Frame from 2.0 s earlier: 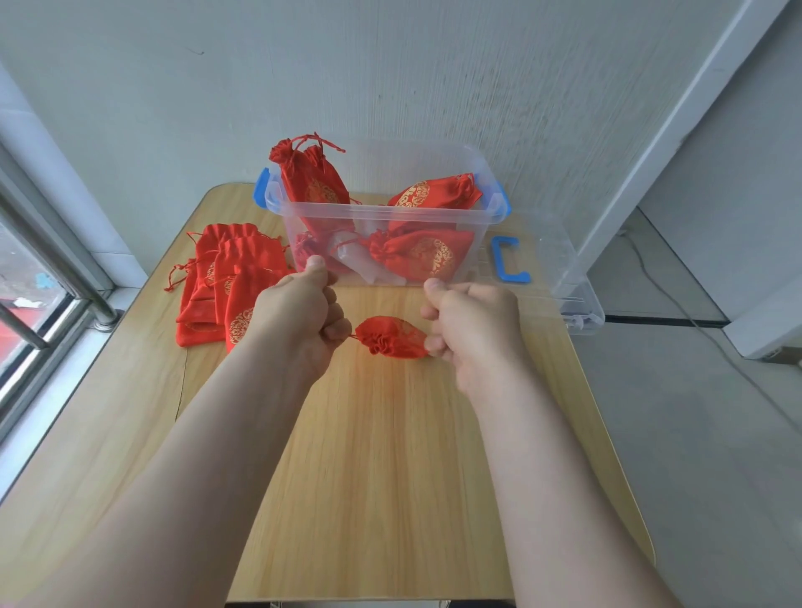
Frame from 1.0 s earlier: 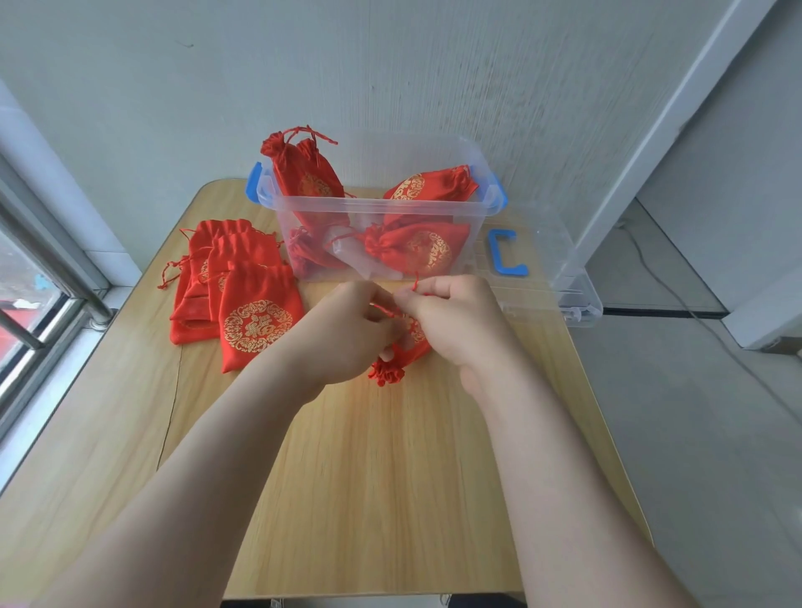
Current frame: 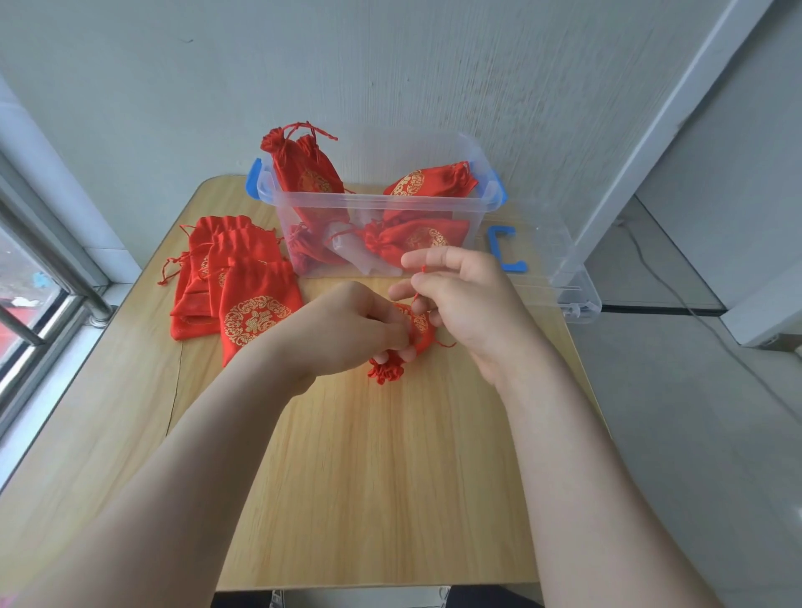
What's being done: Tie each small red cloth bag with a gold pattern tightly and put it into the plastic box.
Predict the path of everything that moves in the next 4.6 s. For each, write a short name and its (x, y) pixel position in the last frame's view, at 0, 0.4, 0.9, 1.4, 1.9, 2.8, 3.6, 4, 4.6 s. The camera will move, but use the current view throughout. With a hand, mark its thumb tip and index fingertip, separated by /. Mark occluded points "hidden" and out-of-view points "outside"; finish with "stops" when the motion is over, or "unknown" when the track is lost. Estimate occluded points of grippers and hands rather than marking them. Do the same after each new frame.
red drawstring bag with gold pattern: (409, 337) (406, 331) (392, 339) (385, 315) (391, 308) (398, 310) stops
left hand: (404, 341)/(412, 353) (403, 323)/(403, 343) (395, 316)/(396, 333) (379, 336)/(381, 297) (376, 313)/(383, 310) (361, 286)/(388, 303) (357, 304)/(366, 324) (333, 341)/(334, 357) (370, 362)/(377, 346)
right hand: (423, 281)/(405, 263) (426, 292)/(411, 272) (384, 332)/(383, 308) (398, 315)/(390, 320) (397, 300)/(392, 315) (410, 294)/(403, 310) (429, 326)/(417, 329) (451, 347)/(448, 346) (427, 355)/(405, 336)

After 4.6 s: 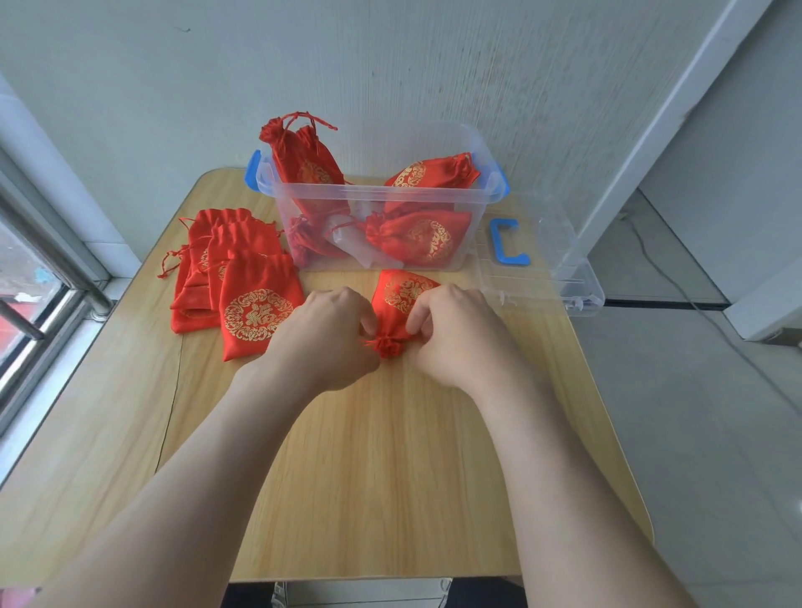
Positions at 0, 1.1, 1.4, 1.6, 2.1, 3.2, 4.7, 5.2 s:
red drawstring bag with gold pattern: (400, 305) (394, 313) (395, 318) (391, 317) (391, 320) (388, 329) (394, 319) (402, 334)
left hand: (372, 356)/(379, 340) (381, 339)/(370, 357) (385, 342)/(372, 354) (385, 339)/(363, 356) (411, 326)/(377, 344) (391, 292)/(387, 316) (379, 325)/(379, 335) (392, 356)/(393, 364)
right hand: (428, 348)/(406, 329) (406, 336)/(402, 353) (410, 344)/(409, 349) (413, 346)/(400, 342) (392, 345)/(375, 351) (383, 305)/(388, 315) (407, 298)/(413, 317) (405, 291)/(394, 289)

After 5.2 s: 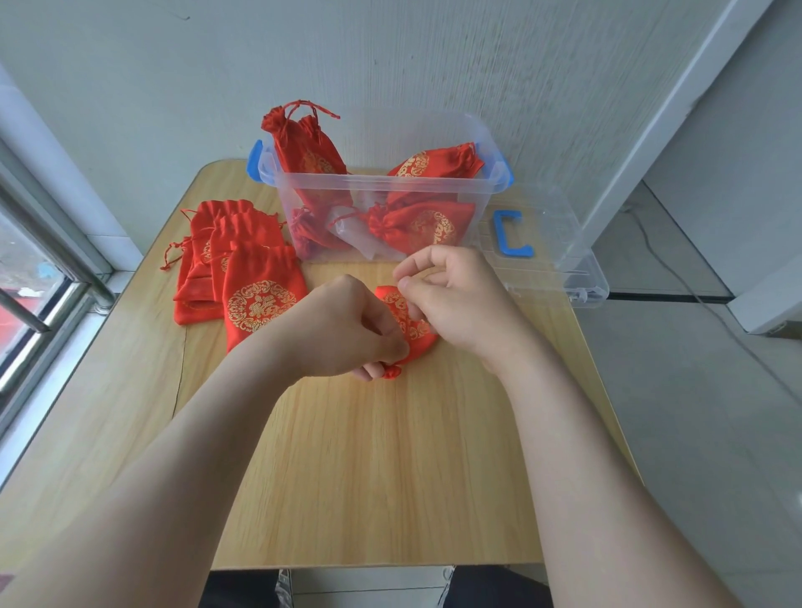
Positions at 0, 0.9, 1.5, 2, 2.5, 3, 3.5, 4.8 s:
red drawstring bag with gold pattern: (406, 325) (384, 309) (384, 299) (399, 290) (400, 298) (399, 301) (393, 300) (386, 303)
left hand: (396, 347)/(396, 355) (377, 307)/(384, 318) (386, 314)/(384, 301) (385, 294)/(395, 285) (390, 294)/(379, 288) (391, 289)/(395, 294) (360, 234)/(354, 288) (359, 252)/(350, 256)
right hand: (408, 282)/(397, 280) (384, 322)/(375, 304) (404, 308)/(387, 318) (409, 308)/(399, 311) (401, 305)/(399, 300) (404, 298)/(403, 294) (401, 296)/(398, 293) (396, 318)/(397, 316)

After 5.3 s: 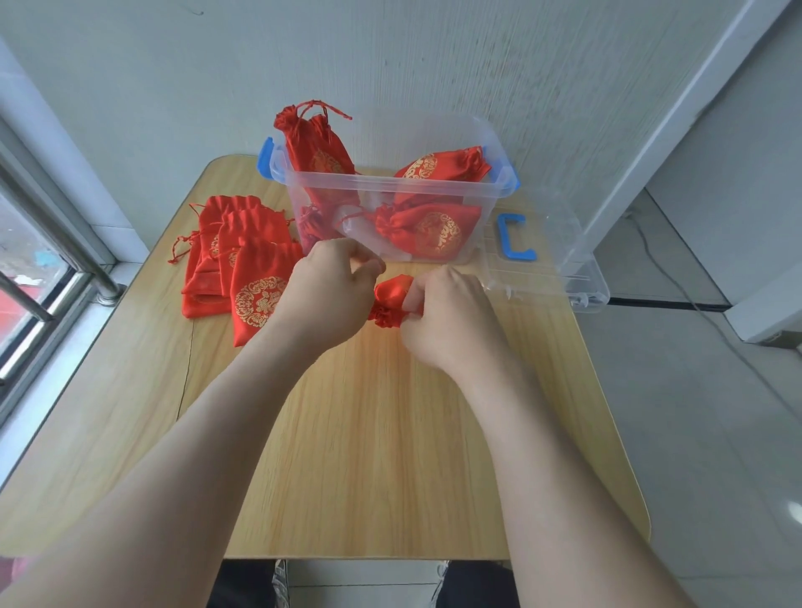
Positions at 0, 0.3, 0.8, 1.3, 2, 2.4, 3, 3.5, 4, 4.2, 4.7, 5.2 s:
red drawstring bag with gold pattern: (395, 297) (391, 290) (405, 219) (382, 108) (386, 189) stops
red drawstring bag with gold pattern: (262, 292) (262, 292) (262, 292) (262, 292) (262, 292) (262, 292) (263, 275) (288, 294) (353, 308) (367, 327) (381, 348) (376, 346)
left hand: (367, 256)/(377, 262) (361, 227)/(380, 232) (316, 246)/(338, 241) (319, 246)/(341, 251) (320, 261)/(335, 271) (319, 269)/(335, 276) (298, 281)/(281, 268) (275, 283)/(242, 244) (324, 301)/(337, 295) (339, 316)/(360, 300) (325, 338)/(337, 342) (312, 329)/(318, 313)
right hand: (420, 320)/(398, 320) (378, 323)/(393, 281) (431, 201)/(472, 184) (434, 115)/(420, 83) (273, 146)/(307, 114) (314, 110)/(324, 114) (355, 154)/(372, 184) (343, 225)/(337, 213) (386, 314)/(379, 301) (405, 318)/(387, 318) (434, 337)/(423, 317) (446, 317)/(419, 318)

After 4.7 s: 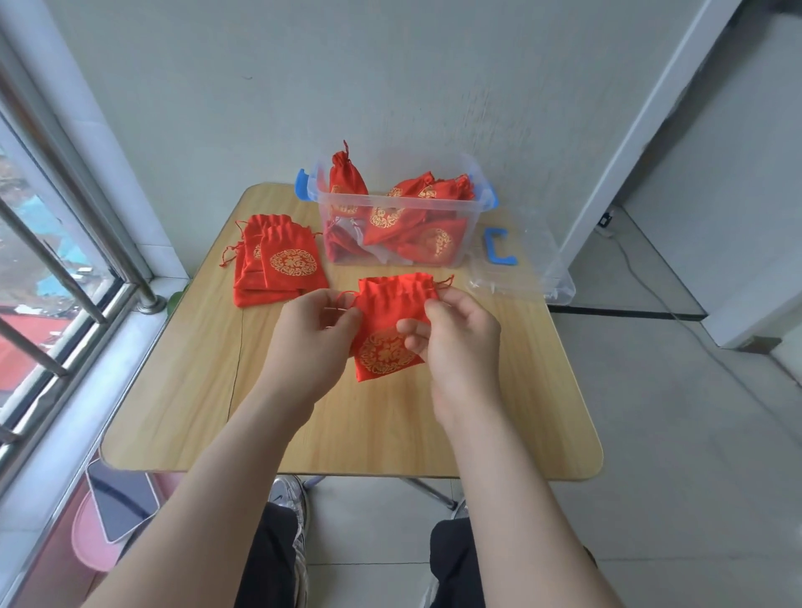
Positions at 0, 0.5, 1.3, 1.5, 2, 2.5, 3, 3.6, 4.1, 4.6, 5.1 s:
red drawstring bag with gold pattern: (391, 326) (387, 326) (382, 324) (379, 327) (375, 362) (372, 370) (380, 385) (383, 385) (386, 394) (374, 401) (379, 374)
left hand: (353, 308)/(361, 311) (342, 304)/(346, 292) (304, 295)/(304, 283) (302, 298)/(296, 284) (302, 320)/(300, 302) (327, 311)/(335, 311) (385, 331)/(386, 352) (380, 347)/(382, 364) (399, 361)/(396, 382) (386, 358)/(383, 369) (362, 370)/(359, 345)
right hand: (431, 306)/(423, 291) (440, 293)/(420, 294) (455, 299)/(447, 293) (455, 306)/(449, 303) (458, 362)/(449, 341) (426, 331)/(414, 333) (399, 325)/(396, 317) (415, 332)/(414, 344) (398, 334)/(399, 328) (376, 368)/(384, 344) (399, 351)/(391, 350)

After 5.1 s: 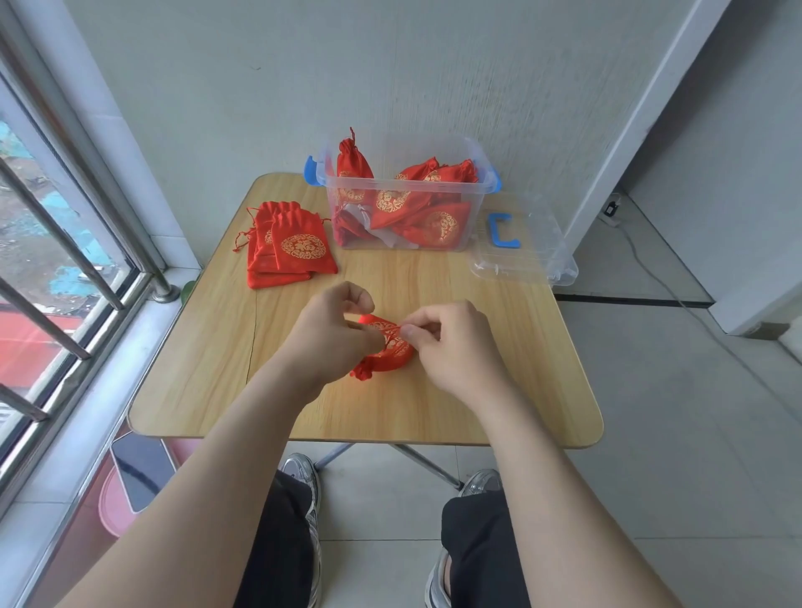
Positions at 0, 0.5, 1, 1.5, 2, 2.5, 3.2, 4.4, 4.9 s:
red drawstring bag with gold pattern: (387, 346) (396, 353) (392, 350) (394, 346) (394, 344) (395, 337) (398, 343) (397, 361) (395, 347)
left hand: (371, 343)/(368, 319) (387, 323)/(392, 345) (373, 340)/(368, 361) (339, 358)/(319, 363) (386, 384)/(381, 381) (381, 342)/(366, 372) (392, 345)/(364, 363) (400, 321)/(393, 350) (389, 351)/(387, 364)
right hand: (406, 325)/(399, 325) (408, 318)/(404, 323) (413, 346)/(413, 348) (453, 380)/(445, 378) (408, 381)/(409, 372) (407, 348)/(425, 379) (402, 366)/(391, 362) (398, 324)/(401, 351) (420, 333)/(405, 332)

